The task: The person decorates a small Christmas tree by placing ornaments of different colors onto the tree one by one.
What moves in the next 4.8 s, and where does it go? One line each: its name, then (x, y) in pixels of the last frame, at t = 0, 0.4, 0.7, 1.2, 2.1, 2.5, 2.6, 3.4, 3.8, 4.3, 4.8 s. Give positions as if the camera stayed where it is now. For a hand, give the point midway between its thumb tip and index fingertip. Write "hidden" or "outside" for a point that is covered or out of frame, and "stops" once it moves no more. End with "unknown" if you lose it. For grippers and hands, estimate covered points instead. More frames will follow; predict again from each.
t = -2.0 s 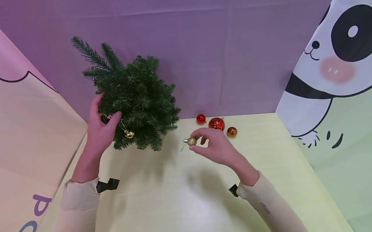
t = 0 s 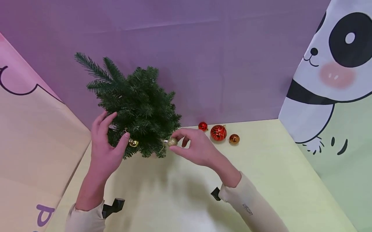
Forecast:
glittery pale gold bauble: (173, 142) (169, 138) (170, 133) (167, 129) (167, 128) (164, 126) (163, 126) (157, 128) (157, 130) (159, 131) (147, 142)
left hand: (119, 123) (121, 126) (129, 126) (135, 125) (134, 122) (136, 124) (137, 127) (142, 130) stops
right hand: (166, 143) (164, 140) (164, 135) (161, 131) (161, 130) (159, 128) (158, 127) (152, 130) stops

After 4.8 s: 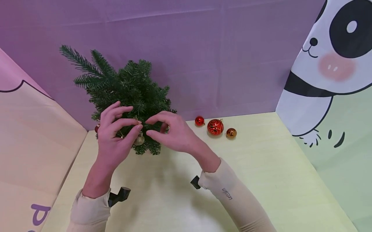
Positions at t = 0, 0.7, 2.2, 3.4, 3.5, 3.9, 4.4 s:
glittery pale gold bauble: (139, 139) (149, 136) (147, 119) stops
left hand: (136, 126) (138, 126) (134, 109) (132, 105) (132, 106) (132, 107) (133, 109)
right hand: (143, 129) (141, 126) (142, 108) (141, 103) (141, 103) (142, 103) (147, 104)

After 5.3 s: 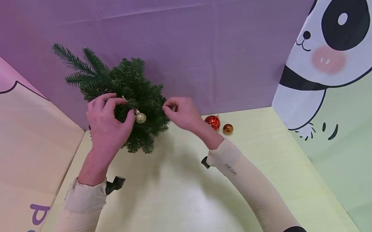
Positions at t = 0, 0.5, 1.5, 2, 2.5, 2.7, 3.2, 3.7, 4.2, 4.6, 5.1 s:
small green Christmas tree: (126, 103) (129, 103) stops
shiny copper-orange bauble: (228, 129) (228, 129) (228, 129) (228, 129) (228, 129) (228, 129) (228, 91) (223, 83) (220, 81) stops
left hand: (125, 107) (119, 104) (116, 104) (116, 110) (115, 112) (115, 113) (112, 111) (110, 112) (110, 114) stops
right hand: (160, 109) (171, 109) (204, 106) (210, 107) (210, 108) (209, 108) (205, 106) (199, 102) stops

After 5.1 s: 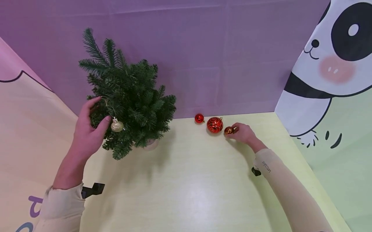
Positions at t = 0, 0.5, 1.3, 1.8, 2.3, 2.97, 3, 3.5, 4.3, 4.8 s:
small green Christmas tree: (133, 104) (133, 104) (134, 104) (134, 104) (133, 105) (135, 104) (135, 104) (136, 103) (138, 101) (141, 99)
shiny copper-orange bauble: (228, 131) (228, 129) (224, 129) (218, 131) (215, 134) (218, 133) (218, 133) (223, 128) (229, 114) (230, 95)
left hand: (102, 107) (101, 107) (100, 107) (101, 107) (100, 107) (99, 106) (99, 106) (96, 107) (93, 109) (90, 112)
right hand: (223, 132) (222, 131) (215, 131) (208, 133) (205, 136) (205, 138) (205, 138) (206, 137) (207, 127) (207, 112)

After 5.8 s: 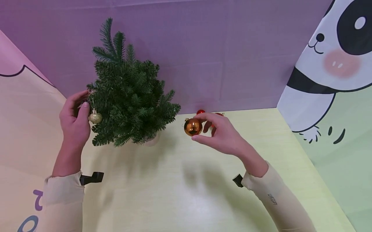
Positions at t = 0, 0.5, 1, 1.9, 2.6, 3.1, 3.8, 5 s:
shiny copper-orange bauble: (193, 127) (189, 126) (184, 124) (176, 124) (171, 125) (168, 124) (164, 126) (162, 134)
left hand: (85, 97) (81, 101) (80, 106) (111, 115) (124, 121) (128, 128) (145, 132) (146, 134)
right hand: (188, 130) (184, 129) (179, 127) (172, 127) (167, 127) (163, 126) (160, 128) (158, 138)

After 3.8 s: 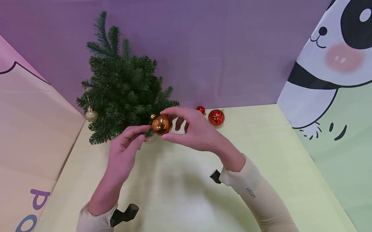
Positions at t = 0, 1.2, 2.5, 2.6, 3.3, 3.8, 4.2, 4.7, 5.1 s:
shiny copper-orange bauble: (162, 124) (160, 133) (148, 143) (153, 141) (158, 149) (157, 146) (151, 138) (148, 133) (150, 131)
left hand: (143, 131) (143, 133) (144, 131) (144, 131) (145, 132) (145, 135) (140, 131) (139, 123) (139, 118)
right hand: (158, 127) (156, 136) (155, 144) (153, 143) (148, 136) (146, 132) (147, 129) (145, 123) (144, 117)

